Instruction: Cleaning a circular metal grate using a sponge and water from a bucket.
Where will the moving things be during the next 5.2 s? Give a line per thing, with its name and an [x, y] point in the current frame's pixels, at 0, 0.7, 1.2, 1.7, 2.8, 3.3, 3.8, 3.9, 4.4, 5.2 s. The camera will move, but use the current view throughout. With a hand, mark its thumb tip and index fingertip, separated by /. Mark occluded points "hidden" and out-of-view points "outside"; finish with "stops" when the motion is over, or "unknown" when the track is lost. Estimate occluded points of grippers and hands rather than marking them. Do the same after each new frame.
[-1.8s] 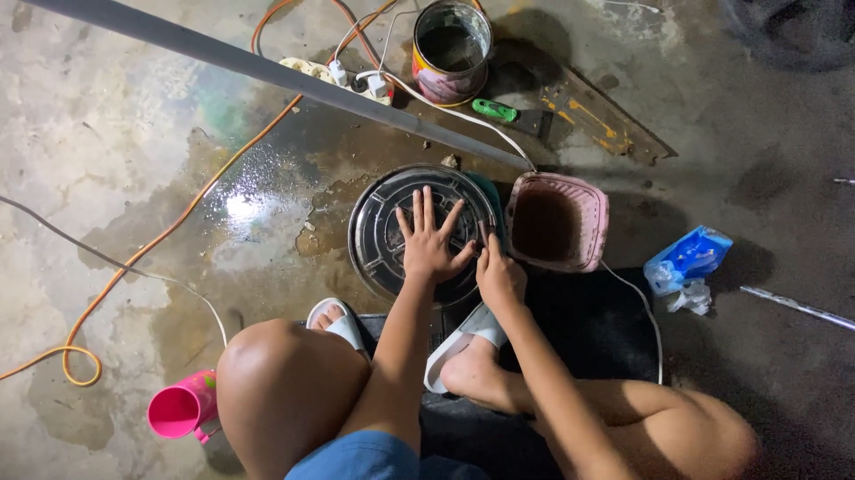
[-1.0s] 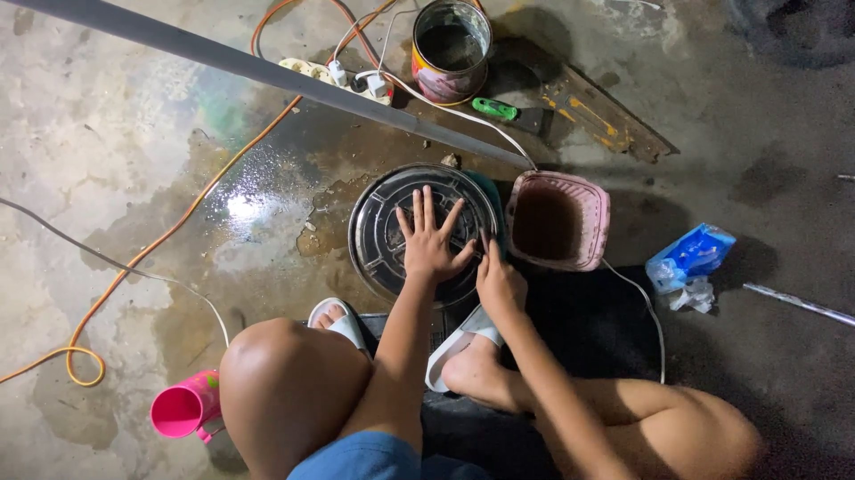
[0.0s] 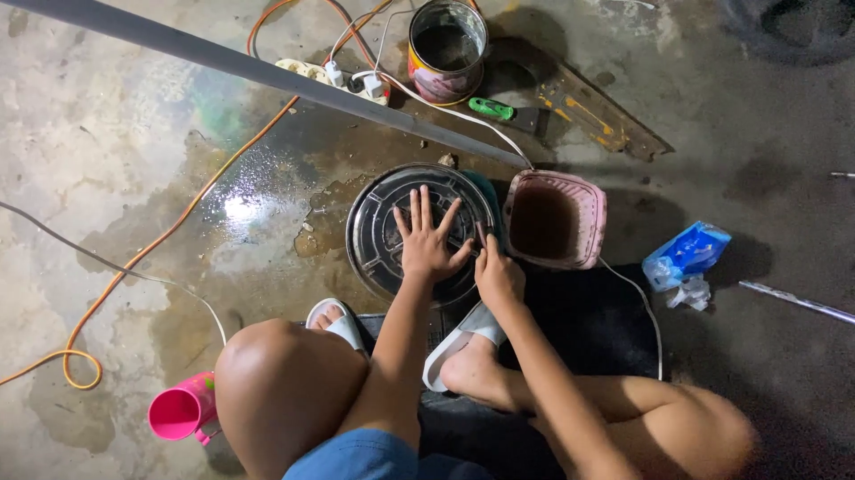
small thin scrubbing brush: [482, 235] [480, 250] [480, 252] [480, 254] [481, 256] [482, 245] [481, 246] [480, 234] [479, 259] [480, 248]
right hand: [483, 253]/[489, 239] [483, 270]/[487, 255] [478, 271]/[485, 259] [479, 273]/[485, 259] [482, 275]/[488, 261] [480, 263]/[486, 246] [481, 264]/[486, 251] [482, 252]/[488, 235] [475, 276]/[482, 264] [477, 266]/[484, 252]

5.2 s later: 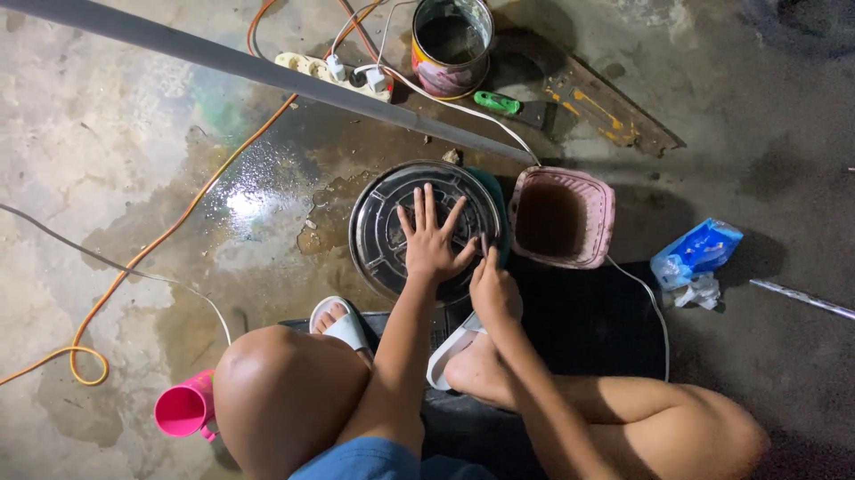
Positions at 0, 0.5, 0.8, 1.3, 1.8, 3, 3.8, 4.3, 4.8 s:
small thin scrubbing brush: [485, 247] [484, 254] [486, 253] [486, 248] [486, 227] [482, 264] [487, 227] [487, 240] [482, 266]
right hand: [482, 264]/[488, 250] [477, 277]/[486, 262] [483, 272]/[489, 260] [485, 269]/[492, 254] [491, 242]/[493, 227] [474, 287]/[483, 274] [492, 247]/[494, 226] [492, 260]/[494, 240] [478, 287]/[486, 274]

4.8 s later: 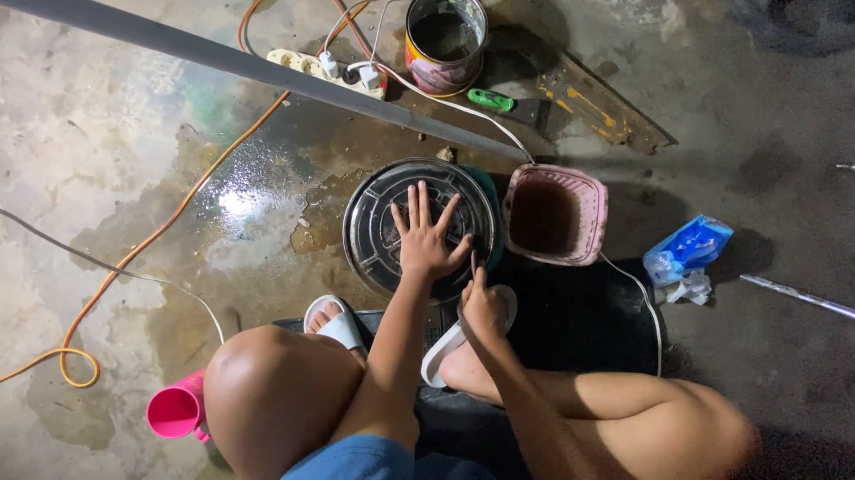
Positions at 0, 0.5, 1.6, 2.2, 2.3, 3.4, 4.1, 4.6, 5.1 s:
small thin scrubbing brush: [474, 263] [480, 234] [481, 233] [477, 260] [479, 250] [480, 253] [479, 258] [482, 237] [480, 236]
right hand: [470, 284]/[478, 271] [483, 252]/[485, 234] [483, 252]/[485, 235] [481, 278]/[485, 261] [481, 266]/[484, 248] [480, 273]/[486, 258] [482, 276]/[484, 264] [486, 254]/[486, 242] [482, 256]/[483, 242]

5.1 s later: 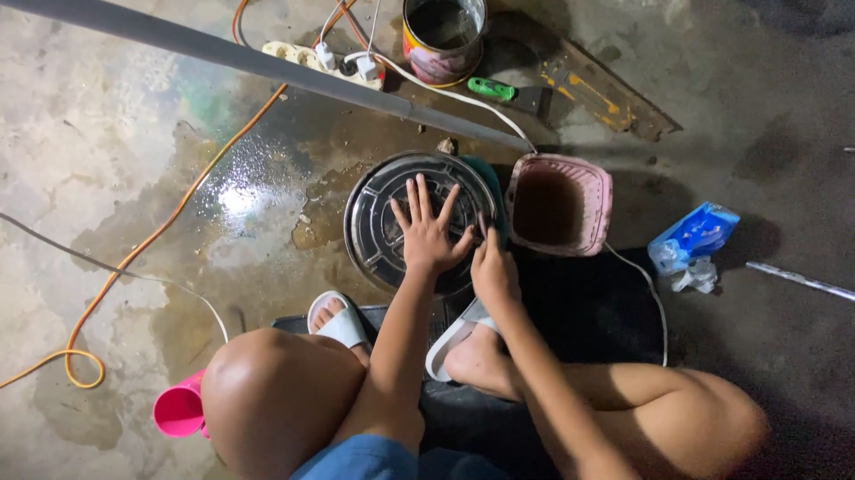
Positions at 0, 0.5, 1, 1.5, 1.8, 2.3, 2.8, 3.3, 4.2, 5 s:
small thin scrubbing brush: [482, 225] [481, 250] [481, 239] [482, 218] [483, 231] [482, 223] [481, 252] [485, 231] [484, 213] [484, 220]
right hand: [484, 246]/[485, 232] [483, 268]/[487, 254] [483, 259]/[487, 245] [485, 237]/[486, 224] [485, 249]/[489, 237] [484, 243]/[486, 230] [486, 268]/[488, 256] [486, 250]/[488, 240] [487, 229]/[488, 218] [488, 238]/[489, 230]

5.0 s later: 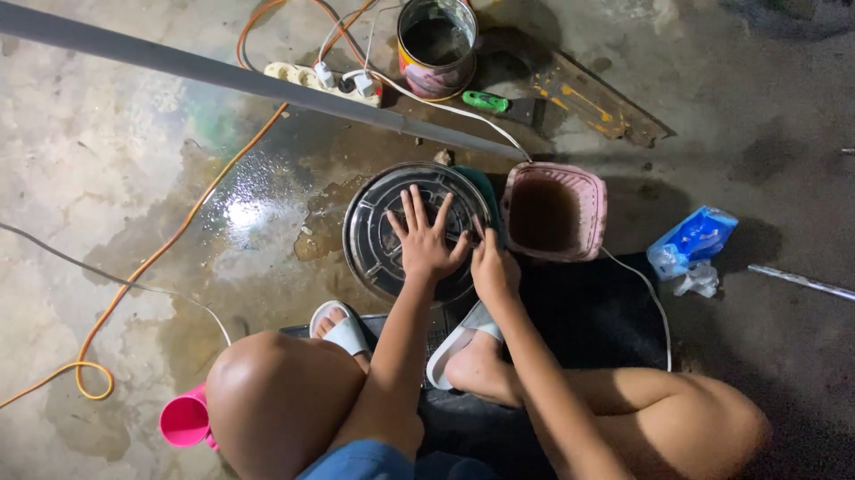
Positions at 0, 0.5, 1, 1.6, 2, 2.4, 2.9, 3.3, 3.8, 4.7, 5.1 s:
small thin scrubbing brush: [480, 228] [479, 257] [482, 232] [478, 261] [475, 263] [478, 256] [477, 232] [477, 236] [476, 262] [485, 242] [492, 243]
right hand: [484, 246]/[485, 238] [481, 274]/[483, 263] [485, 248]/[487, 236] [481, 279]/[484, 268] [479, 282]/[481, 274] [483, 274]/[485, 263] [484, 249]/[486, 237] [483, 253]/[487, 241] [481, 280]/[485, 269] [489, 258]/[490, 247] [494, 262]/[495, 251]

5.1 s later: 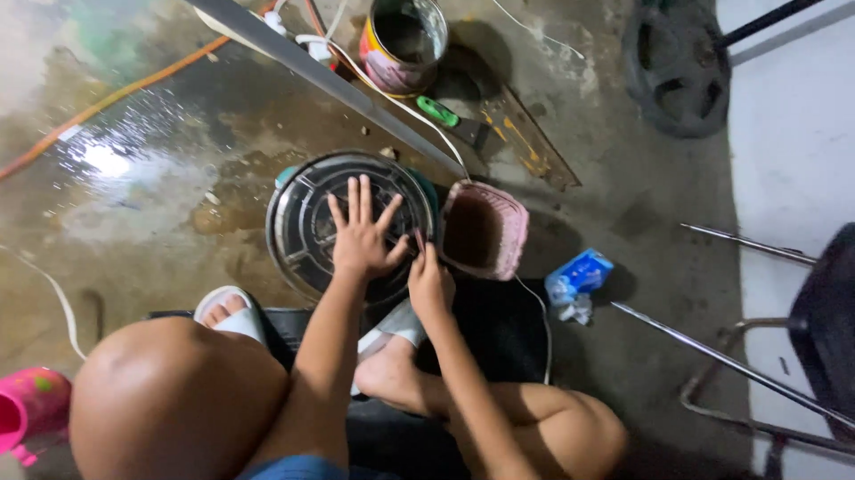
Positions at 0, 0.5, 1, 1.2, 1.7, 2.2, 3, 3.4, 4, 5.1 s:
small thin scrubbing brush: [421, 241] [421, 243] [413, 260] [419, 235] [409, 259] [415, 240] [413, 238] [410, 245] stops
right hand: [421, 260]/[422, 250] [421, 261]/[424, 250] [413, 278]/[417, 268] [421, 251]/[422, 240] [408, 278]/[411, 269] [418, 257]/[420, 247] [414, 254]/[417, 246] [397, 264]/[412, 254] [403, 267]/[416, 247] [407, 264]/[419, 248]

